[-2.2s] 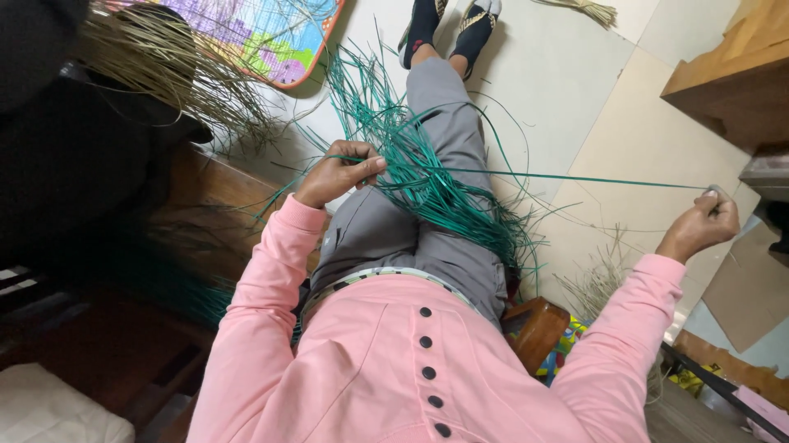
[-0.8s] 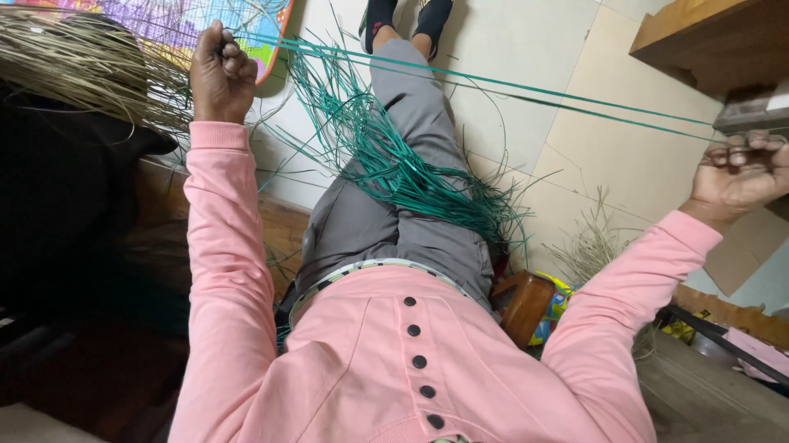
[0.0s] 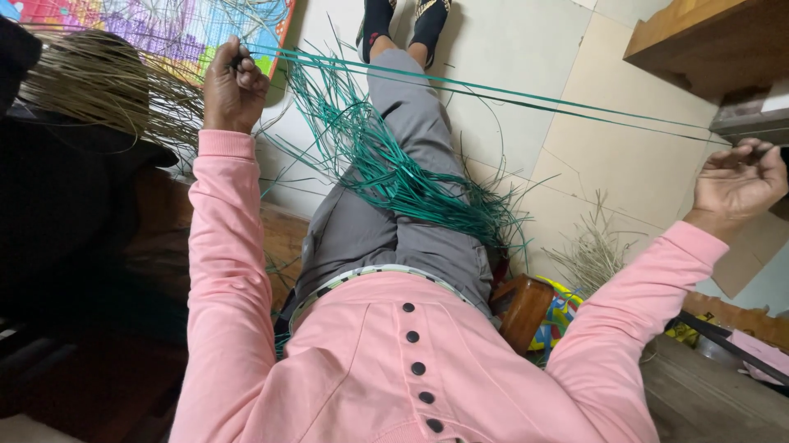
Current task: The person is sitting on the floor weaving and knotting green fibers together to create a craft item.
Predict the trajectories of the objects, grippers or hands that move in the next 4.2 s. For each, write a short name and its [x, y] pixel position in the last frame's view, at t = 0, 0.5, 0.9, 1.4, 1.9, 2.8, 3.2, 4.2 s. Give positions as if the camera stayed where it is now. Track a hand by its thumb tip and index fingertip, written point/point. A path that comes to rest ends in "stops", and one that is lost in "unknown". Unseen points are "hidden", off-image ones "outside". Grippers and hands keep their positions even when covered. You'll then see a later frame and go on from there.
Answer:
long green fiber strand: [481, 90] [483, 94] [537, 107] [468, 132] [466, 145] [745, 37] hidden hidden
left hand: [229, 37]/[238, 51] [179, 41]/[235, 45] [210, 77]/[158, 51] [273, 139]/[219, 104] [306, 227]/[281, 209] [316, 236]/[286, 212] [315, 235]/[287, 213] [396, 182]/[392, 185]
right hand: [775, 148]/[771, 150] [771, 146]/[769, 142] [694, 113]/[691, 111] [550, 114]/[550, 113] [451, 152]/[457, 153] [602, 130]/[595, 115] [427, 191]/[413, 190] [408, 175]/[408, 171]

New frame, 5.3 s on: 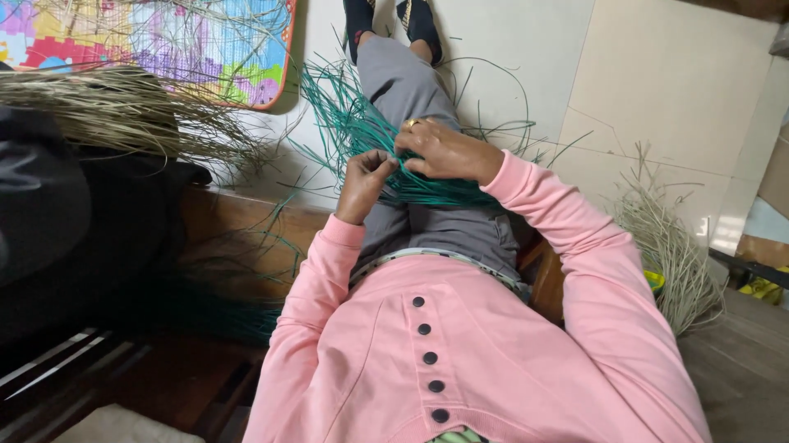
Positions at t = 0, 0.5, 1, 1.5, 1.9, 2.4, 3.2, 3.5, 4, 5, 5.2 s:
bundle of green fibers: [394, 166] [395, 159] [395, 157] [400, 166] [401, 171] [405, 171] [411, 171] [408, 166] [407, 170] [387, 170] [385, 170]
left hand: [394, 160]/[394, 173] [396, 166]/[401, 168] [404, 171]/[405, 173] [401, 178]/[399, 186] [401, 186]/[399, 197] [392, 188]/[391, 206] [407, 186]/[397, 207] [412, 183]/[404, 201] [411, 184]/[404, 197] [395, 187]/[388, 190] [397, 187]/[385, 188]
right hand: [408, 166]/[399, 153] [410, 170]/[403, 164] [405, 161]/[407, 160] [409, 197]/[421, 201] [397, 231]/[424, 198] [453, 192]/[451, 180] [602, 168]/[613, 134] [447, 215]/[428, 232] [421, 51]/[424, 53] [394, 181]/[390, 173] [395, 179]/[391, 174]

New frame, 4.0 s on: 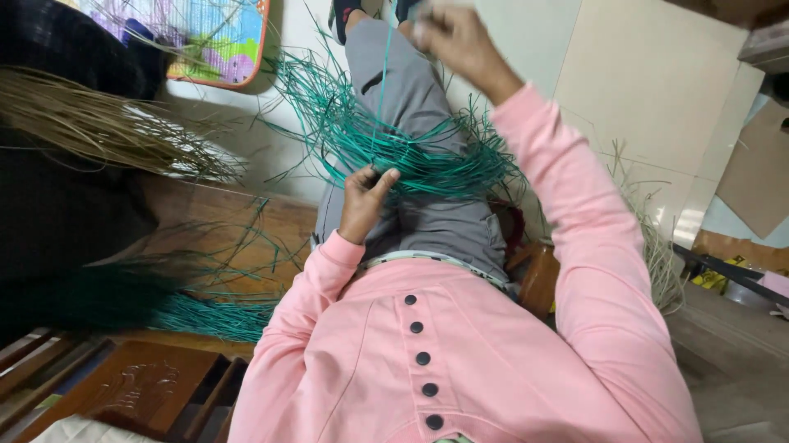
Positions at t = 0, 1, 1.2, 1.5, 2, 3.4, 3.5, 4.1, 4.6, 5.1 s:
bundle of green fibers: [394, 158] [372, 156] [369, 156] [370, 156] [369, 155] [367, 163] [369, 168] [371, 163] stops
left hand: [399, 174]/[391, 187] [383, 177]/[375, 179] [384, 176]/[372, 177] [381, 175]/[374, 181] [373, 170]/[368, 193] [371, 190]/[363, 201] [371, 193]/[364, 205] [373, 195]/[374, 197] stops
right hand: [415, 33]/[418, 35] [382, 170]/[378, 162] [383, 168]/[379, 163] [383, 163]/[380, 163] [377, 169]/[373, 157] [379, 164]/[375, 150] [384, 153]/[381, 143] [378, 200]/[381, 193] [385, 212]/[390, 206] [389, 201]/[396, 209]

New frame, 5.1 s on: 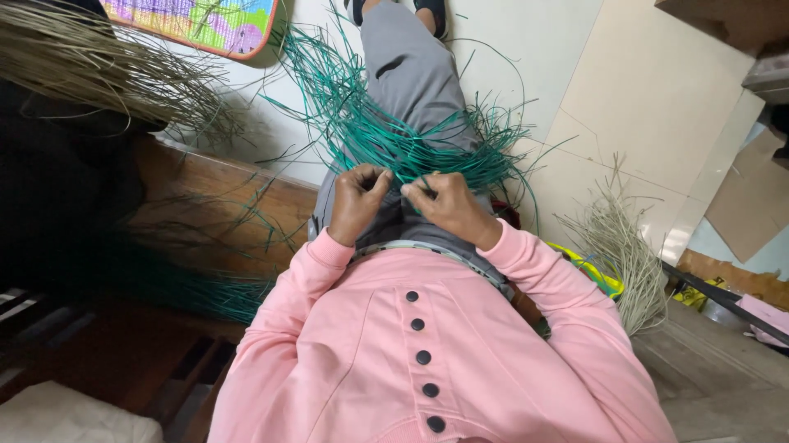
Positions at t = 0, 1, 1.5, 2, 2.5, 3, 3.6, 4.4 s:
bundle of green fibers: [398, 150] [385, 145] [383, 146] [383, 144] [379, 143] [374, 143] [382, 145] [381, 147]
right hand: [408, 189]/[414, 198] [393, 171]/[394, 170] [396, 164]/[399, 177] [390, 162]/[389, 172] [394, 161]/[393, 158] [381, 160]/[373, 160] [403, 162]/[402, 160] [388, 172]/[396, 162]

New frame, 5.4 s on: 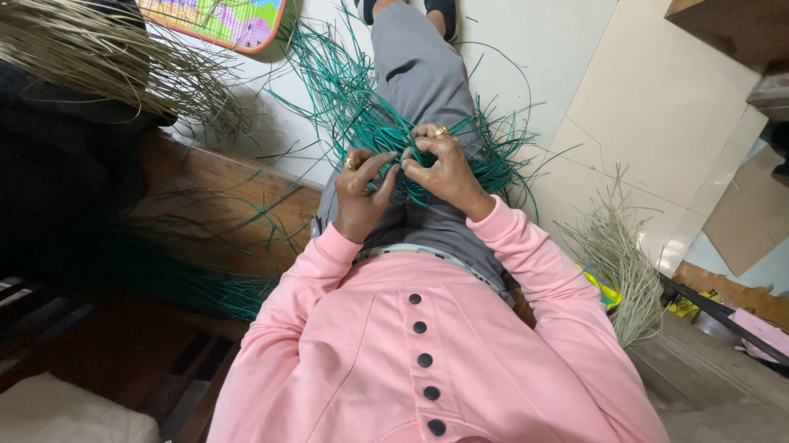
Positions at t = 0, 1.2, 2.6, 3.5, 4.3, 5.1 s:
left hand: [396, 167]/[397, 155] [398, 170]/[390, 171] [401, 172]/[401, 178] [397, 172]/[390, 178] [398, 174]/[395, 181] [398, 171]/[394, 186]
right hand: [404, 162]/[404, 159] [406, 155]/[401, 151] [411, 174]/[428, 187] [405, 173]/[406, 166] [407, 156]/[406, 160] [421, 185]/[427, 174]

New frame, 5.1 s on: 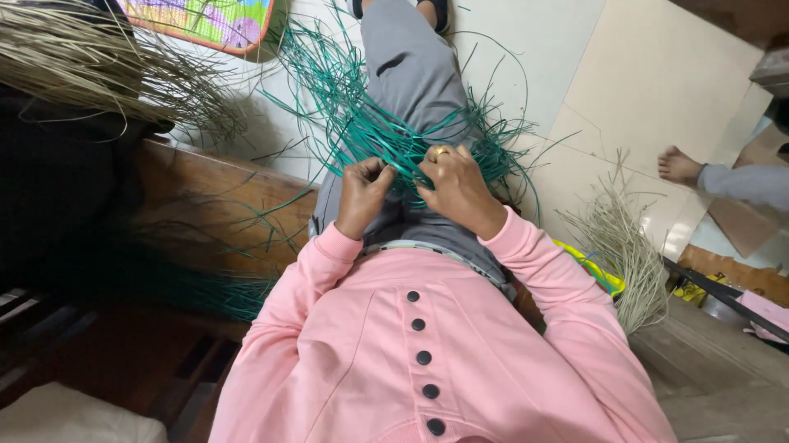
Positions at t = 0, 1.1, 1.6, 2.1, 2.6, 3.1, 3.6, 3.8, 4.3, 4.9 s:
bundle of green fibers: [397, 145] [394, 142] [389, 154] [399, 155] [399, 157] [400, 154] [334, 150] [352, 142] [345, 134] [345, 134]
thin green fiber strand: hidden hidden hidden [262, 219] [262, 219] [262, 219] [262, 219] [262, 219] [262, 219] [240, 206]
left hand: [393, 170]/[389, 185] [402, 176]/[395, 183] [393, 178]/[392, 175] [395, 174]/[387, 183] [397, 170]/[388, 184] [397, 172]/[392, 182] [406, 172]/[405, 165] [406, 165]/[402, 167] [251, 223]/[247, 215] [265, 221]/[265, 226]
right hand: [417, 184]/[422, 173] [411, 163]/[407, 164] [445, 207]/[449, 194] [434, 83]/[433, 30] [480, 195]/[495, 201] [554, 162]/[560, 153] [311, 121]/[292, 100] [309, 117]/[297, 56] [471, 76]/[463, 54] [457, 86]/[447, 78]

